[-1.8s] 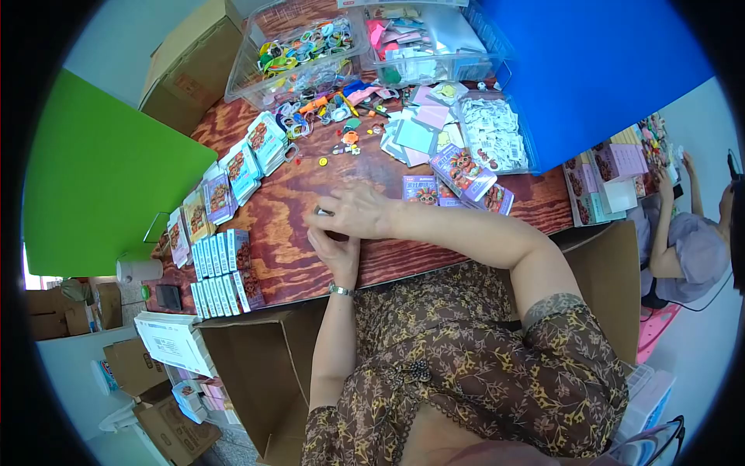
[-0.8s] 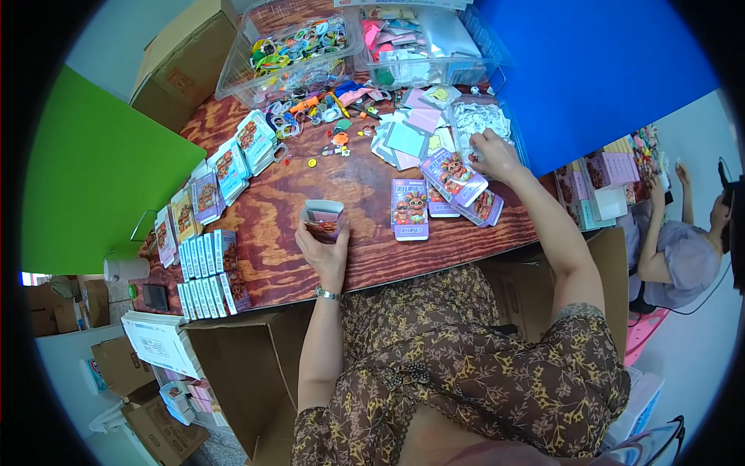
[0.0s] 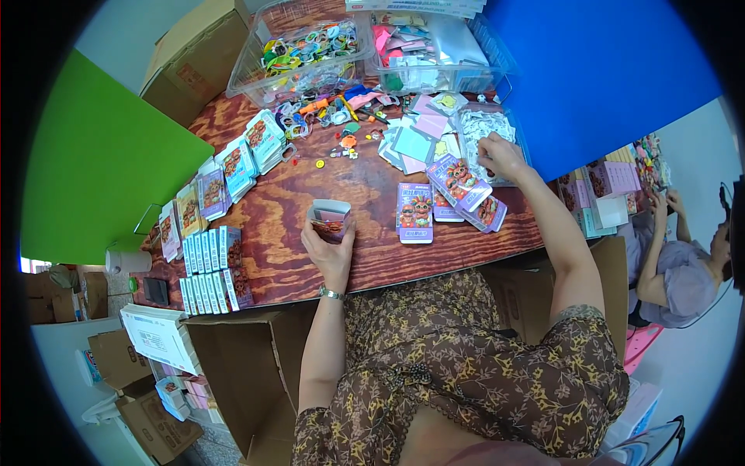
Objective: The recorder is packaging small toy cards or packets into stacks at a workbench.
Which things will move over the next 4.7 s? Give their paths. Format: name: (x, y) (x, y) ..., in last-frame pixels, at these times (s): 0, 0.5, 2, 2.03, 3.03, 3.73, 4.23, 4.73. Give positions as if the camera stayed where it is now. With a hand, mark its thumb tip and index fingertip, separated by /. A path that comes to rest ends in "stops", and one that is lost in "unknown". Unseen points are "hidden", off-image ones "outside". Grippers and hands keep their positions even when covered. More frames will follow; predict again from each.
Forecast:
purple cartoon toy box: (329, 220) (330, 219) (332, 213) (332, 212) (341, 227) (335, 232) (333, 236) (341, 231)
left hand: (351, 225)/(310, 214) (352, 224)/(312, 213) (358, 217)/(301, 211) (358, 218)/(302, 211) (332, 242)/(329, 233) (333, 239)/(327, 229) (334, 240)/(319, 227) (337, 240)/(330, 229)
right hand: (482, 163)/(482, 151) (479, 159)/(482, 152) (355, 216)/(343, 201) (354, 217)/(342, 202) (351, 218)/(343, 208) (345, 230)/(336, 223) (350, 235)/(338, 232) (360, 224)/(348, 217)

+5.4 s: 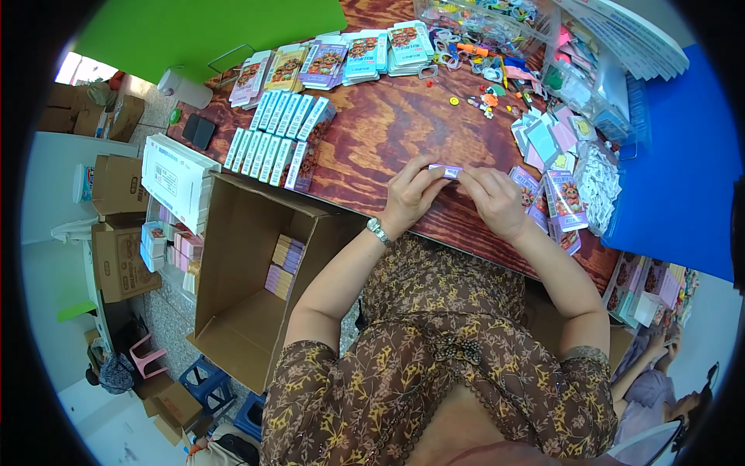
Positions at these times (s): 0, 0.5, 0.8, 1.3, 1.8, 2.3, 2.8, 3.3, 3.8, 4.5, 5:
purple cartoon toy box: (446, 175) (444, 170) (422, 156) (317, 164) stops
purple cartoon toy box: (520, 193) (520, 193) (520, 193) (527, 212) (520, 208) (510, 185) (493, 168) (491, 167) (468, 154) (466, 153) (465, 162)
blue card in silver packet: (542, 141) (542, 141) (542, 141) (542, 141) (542, 141) (538, 140) (534, 125) (490, 158) (456, 160) (460, 157) hidden
left hand: (444, 180)/(442, 169) (442, 179)/(440, 162) (408, 170)/(408, 147) (308, 158)/(311, 128) (468, 241)/(460, 162) (477, 200)/(468, 162) (471, 191)/(454, 150) (470, 187)/(452, 149) (461, 183)/(437, 145) stops
right hand: (468, 188)/(464, 173) (467, 188)/(461, 172) (501, 173)/(493, 162) (519, 215)/(499, 177) (476, 195)/(457, 185) (543, 156)/(533, 121) (549, 129)/(548, 119) (507, 162)/(506, 151) (493, 108)/(497, 99) (490, 102)/(497, 98) (474, 157)/(476, 148)

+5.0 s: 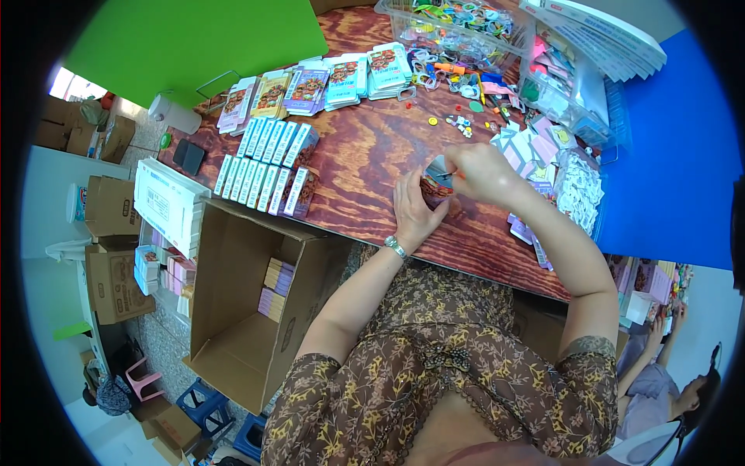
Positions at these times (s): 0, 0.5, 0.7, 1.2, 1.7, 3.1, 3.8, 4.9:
purple cartoon toy box: (436, 184) (434, 187) (423, 182) (419, 179) (419, 178) (429, 180) (442, 183) (437, 177)
orange plastic toy: hidden hidden (420, 180) (415, 176) (414, 175) (425, 177) (442, 180) hidden
small white sachet: hidden hidden hidden hidden hidden (590, 188) (463, 181) hidden
right hand: (452, 175)/(454, 166) (443, 178)/(438, 167) (473, 174)/(467, 157) (562, 218)/(567, 208) (571, 203)/(574, 198) (584, 191)/(589, 194) (468, 182)/(470, 177) (447, 172)/(447, 167)

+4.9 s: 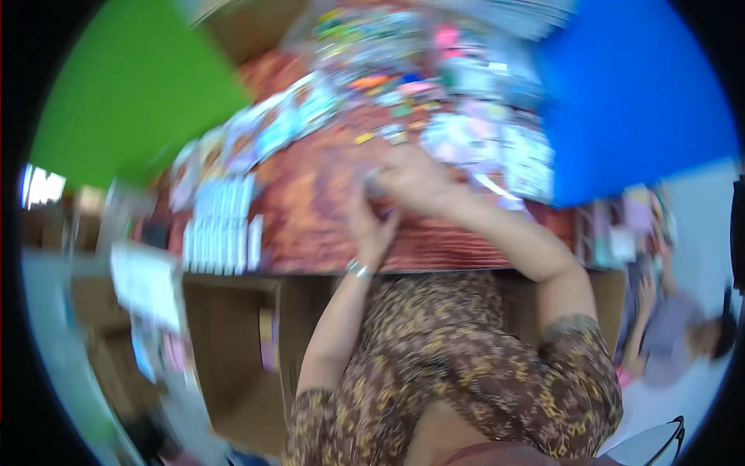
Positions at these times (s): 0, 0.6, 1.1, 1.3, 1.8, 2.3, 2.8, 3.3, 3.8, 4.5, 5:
purple cartoon toy box: (377, 192) (359, 196) (360, 199) (355, 196) (357, 203) (387, 203) (377, 206) (375, 206) (387, 206) (374, 203) (268, 247)
left hand: (396, 207)/(359, 179) (377, 208)/(336, 183) (362, 214)/(339, 193) (340, 212)/(334, 198) (340, 216)/(341, 210) (371, 215)/(370, 208) (368, 211)/(362, 206) (368, 213)/(363, 206) (376, 214)/(375, 205) (361, 212)/(360, 203) (272, 232)/(261, 206)
right hand: (382, 184)/(381, 180) (369, 207)/(366, 190) (373, 206)/(373, 190) (371, 208)/(367, 200) (375, 207)/(370, 204) (393, 195)/(386, 183) (391, 204)/(387, 197) (392, 207)/(388, 205) (410, 212)/(399, 197) (413, 200)/(404, 190) (469, 169)/(464, 144)

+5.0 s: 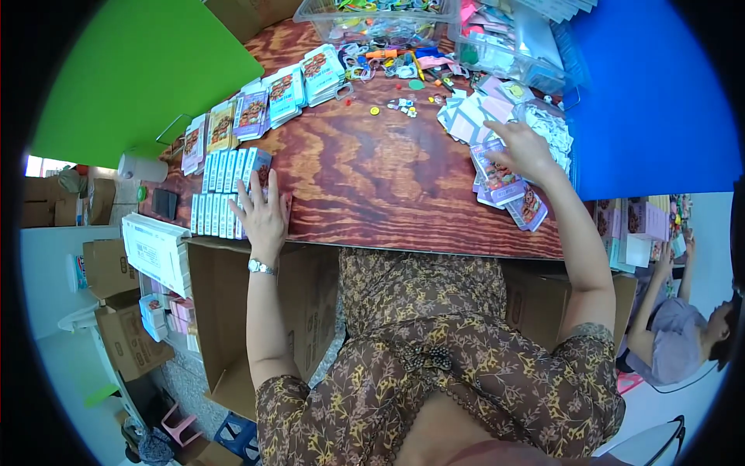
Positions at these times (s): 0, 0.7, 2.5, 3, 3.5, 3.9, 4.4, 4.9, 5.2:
purple cartoon toy box: (499, 175) (472, 165) (411, 180) (396, 173) (389, 174) (391, 172) (392, 174) (389, 176) (387, 181)
card in silver packet: hidden hidden (417, 166) (396, 166) (392, 170) (393, 170) (394, 172) hidden hidden
pink balloon: (434, 61) (434, 61) (434, 61) (434, 61) (429, 63) (418, 68) (400, 148) (394, 156) (454, 23)
left hand: (283, 197)/(273, 171) (362, 199)/(361, 170) (432, 191)/(397, 161) (412, 186)/(378, 157) (409, 184)/(372, 160) (409, 185)/(371, 159) (412, 189)/(370, 158) stops
right hand: (490, 151)/(488, 123) (470, 168)/(464, 143) (447, 164)/(435, 150) (416, 179)/(403, 168) (443, 68)/(439, 58) (433, 61)/(425, 57) (414, 107)/(404, 106) (408, 153)/(396, 141) (467, 27)/(465, 26)

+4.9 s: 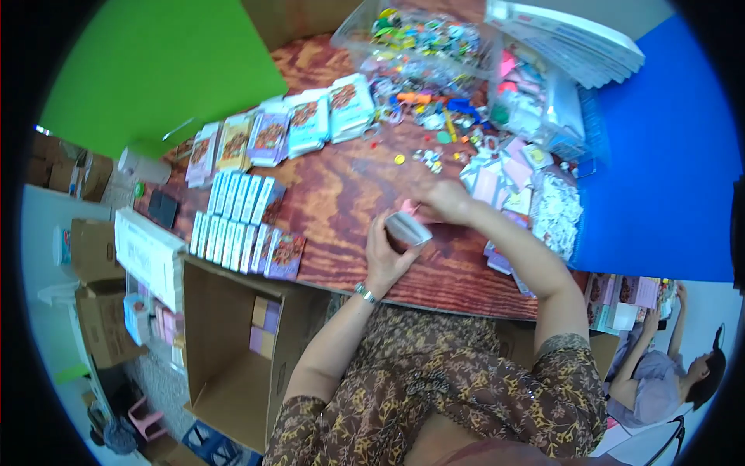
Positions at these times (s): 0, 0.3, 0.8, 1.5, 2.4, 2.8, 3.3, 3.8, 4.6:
pink balloon: (410, 207) (495, 84) (519, 84) stops
yellow stick toy with white ring: (449, 126) (449, 126) (449, 126) (436, 132) (426, 219) (401, 235) (396, 242) (402, 236) (403, 240)
right hand: (423, 206)/(413, 191) (508, 90)/(505, 89) (457, 112)/(457, 103) (432, 127)/(436, 116) (419, 220)/(427, 207) (407, 227)/(415, 213) (417, 237)/(410, 224) (420, 233)/(412, 217) (556, 203)/(561, 195)

